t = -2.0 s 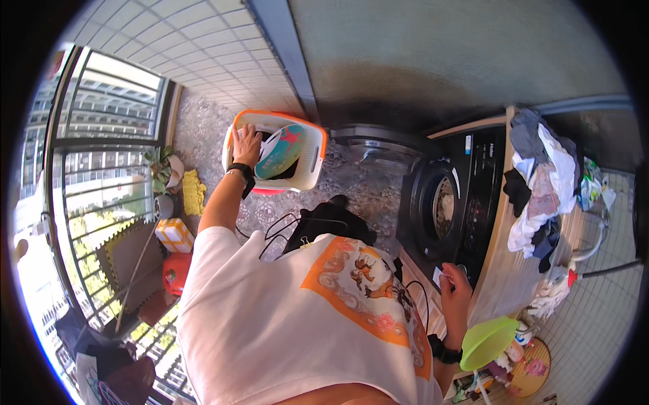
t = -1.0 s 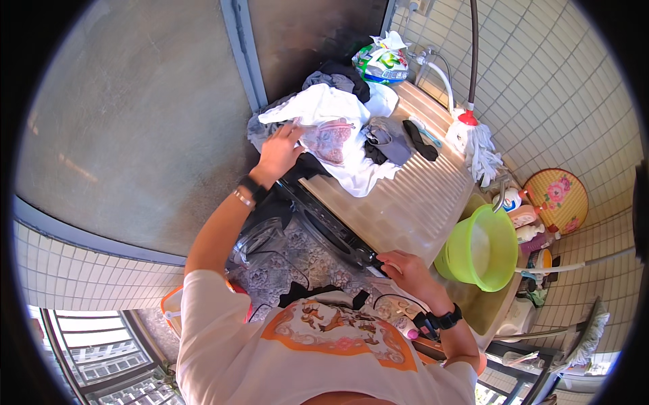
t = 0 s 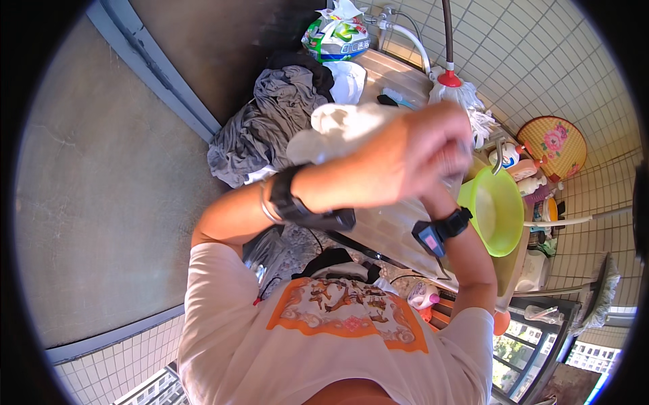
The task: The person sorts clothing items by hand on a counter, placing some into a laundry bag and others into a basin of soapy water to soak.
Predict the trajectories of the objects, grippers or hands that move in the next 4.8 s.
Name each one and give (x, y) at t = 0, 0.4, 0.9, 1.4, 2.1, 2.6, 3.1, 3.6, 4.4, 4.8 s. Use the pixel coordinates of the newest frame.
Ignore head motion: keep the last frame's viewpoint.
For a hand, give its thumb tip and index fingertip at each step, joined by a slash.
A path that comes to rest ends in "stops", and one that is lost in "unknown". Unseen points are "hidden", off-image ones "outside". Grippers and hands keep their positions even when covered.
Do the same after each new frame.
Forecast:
white garment with pink print: (350, 130) (467, 190) (473, 203) (533, 205) (494, 208) stops
grey-blue lace bra: (363, 136) (363, 136) (363, 136) (363, 136) (368, 137) (367, 137) (366, 139) (390, 129) (408, 181) (418, 197)
black sock: (354, 157) (354, 157) (354, 157) (354, 157) (354, 157) (388, 171) (413, 143) (417, 141) (423, 139) (423, 139)
left hand: (464, 162)/(464, 150) (429, 217)/(435, 173) (464, 205)/(465, 182) (399, 167)/(410, 128) (377, 135)/(356, 117) (377, 139)/(361, 119) (375, 125)/(366, 110) (391, 113)/(381, 106) (405, 184)/(405, 174) (405, 208)/(410, 195)
right hand: (389, 157)/(385, 125) (496, 178)/(474, 157) (493, 217)/(494, 204) (530, 227)/(537, 219) (494, 211)/(492, 206) (405, 187)/(403, 163) (417, 153)/(413, 133) (423, 142)/(400, 151) (428, 191)/(425, 177) (464, 233)/(456, 218)

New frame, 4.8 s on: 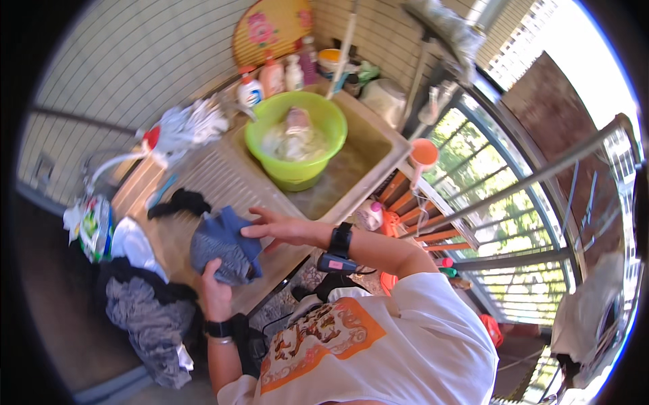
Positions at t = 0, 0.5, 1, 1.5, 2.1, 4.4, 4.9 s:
grey-blue lace bra: (226, 246) (338, 225) (386, 244) (420, 259) (494, 282) (506, 305) (504, 286)
left hand: (220, 275)/(214, 262) (356, 243)/(352, 232) (401, 253)/(402, 250) (442, 272)/(439, 268) (514, 296)/(510, 293) (524, 316)/(522, 313) (521, 293)/(520, 291)
right hand: (238, 240)/(239, 228) (389, 238)/(375, 225) (435, 263)/(421, 255) (509, 352)/(505, 348) (568, 381)/(569, 378) unknown

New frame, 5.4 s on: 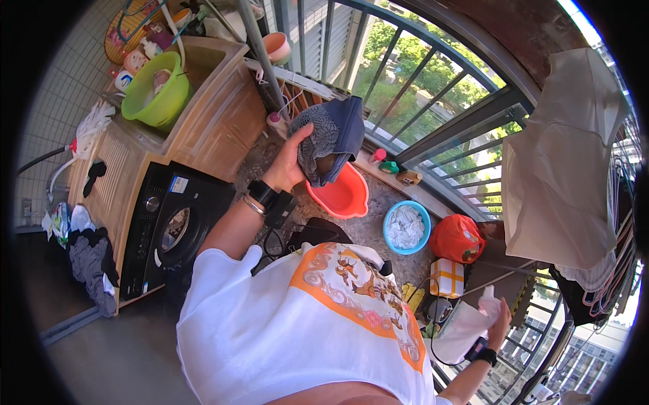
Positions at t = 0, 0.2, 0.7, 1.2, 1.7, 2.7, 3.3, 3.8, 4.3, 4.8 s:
grey-blue lace bra: (329, 138) (306, 152) (234, 193) (128, 206) (90, 222) (75, 234) (68, 265) (70, 244) (64, 193) (73, 162)
white mesh laundry bag with pink zipper: (467, 326) (430, 265) (270, 147) (154, 232) (108, 233) (43, 187) (44, 224) (86, 197) (63, 220) (78, 200)
left hand: (312, 127)/(332, 127) (294, 141)/(310, 137) (221, 185)/(234, 173) (127, 223)/(125, 204) (93, 236)/(88, 226) (71, 241)/(74, 233) (67, 279)/(67, 269) (69, 256)/(70, 250) (59, 199)/(61, 194) (86, 205)/(89, 210)
right hand: (496, 319)/(504, 301) (448, 239)/(453, 241) (259, 202)/(233, 175) (138, 186)/(130, 182) (91, 201)/(90, 201) unknown

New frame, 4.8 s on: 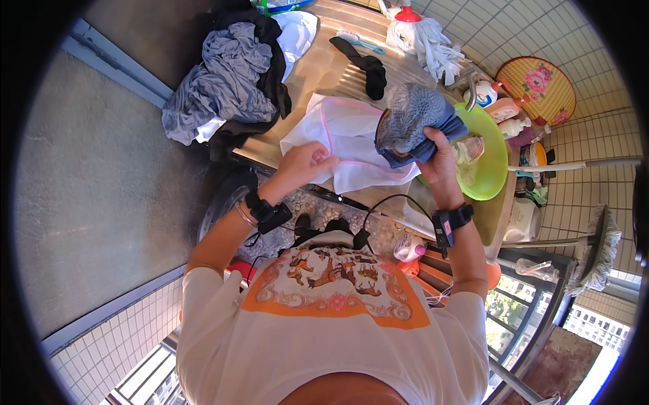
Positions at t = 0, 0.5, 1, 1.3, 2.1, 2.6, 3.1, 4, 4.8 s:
grey-blue lace bra: (418, 124) (382, 116) hidden hidden hidden hidden hidden hidden hidden
white mesh laundry bag with pink zipper: (345, 142) (349, 152) (381, 143) (390, 142) (319, 164) (311, 169) (306, 180) (313, 167) (322, 166)
left hand: (336, 159)/(325, 155) (340, 152)/(339, 150) (397, 112)/(396, 105) (403, 144)/(401, 132) (279, 214)/(280, 198) (268, 214)/(279, 212) (272, 228)/(270, 210) (279, 218)/(275, 212) (245, 208)/(252, 208)
right hand: (425, 132)/(417, 116) (385, 129)/(387, 115) (364, 128)/(356, 113) (369, 109)/(366, 96) (335, 172)/(338, 157) (279, 229)/(281, 216) (284, 227)/(288, 223) (292, 219)/(291, 212) (395, 159)/(399, 149)

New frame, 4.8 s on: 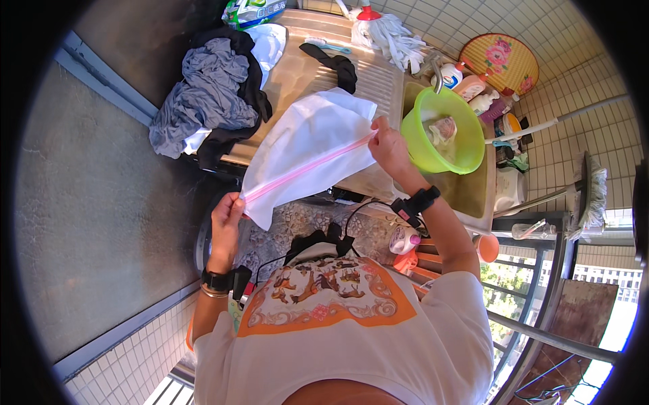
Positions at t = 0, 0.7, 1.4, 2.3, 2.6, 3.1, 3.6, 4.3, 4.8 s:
white mesh laundry bag with pink zipper: (309, 150) (301, 139) (256, 192) (264, 206) hidden hidden hidden hidden hidden
bundle of grey and black clothes: (208, 96) (208, 96) (208, 96) (208, 96) (208, 96) (208, 96) (208, 96) (207, 84) (187, 82)
left hand: (242, 201)/(248, 202) (238, 182)/(240, 181) (233, 194)/(247, 177) (257, 205)/(256, 205) (273, 172)/(274, 169) (255, 190)/(260, 189) (192, 117)/(186, 106) (206, 63)/(208, 56) (155, 57)/(158, 49)
right hand: (374, 139)/(376, 128) (334, 137)/(334, 90) (261, 204)/(260, 169) (311, 165)/(313, 152) (307, 159)/(315, 149) (310, 165)/(314, 151) (320, 172)/(321, 155) (376, 160)/(369, 147) (279, 137)/(269, 121)

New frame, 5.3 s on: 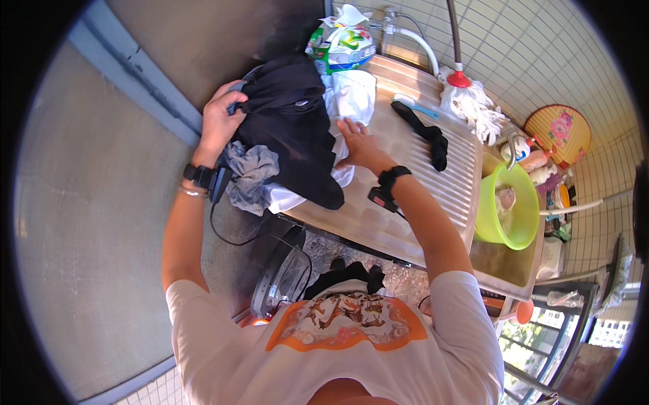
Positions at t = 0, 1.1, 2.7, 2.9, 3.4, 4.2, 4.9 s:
bundle of grey and black clothes: (276, 132) (317, 156) stops
white shirt with checkered patch: (348, 111) (511, 178) (547, 226) (527, 220) (502, 211) (495, 208) (500, 204)
left hand: (242, 109)/(248, 98) (351, 160)/(360, 139) (478, 233)/(485, 210) (447, 239)/(454, 223) (447, 229)/(454, 215) (444, 223)/(447, 214) (438, 233)/(439, 224)
right hand: (350, 172)/(345, 127) (592, 198)/(580, 170) (565, 237)/(565, 228) (545, 227)/(549, 220) (511, 222)/(513, 204) (500, 220)/(500, 219) (501, 219)/(504, 195)

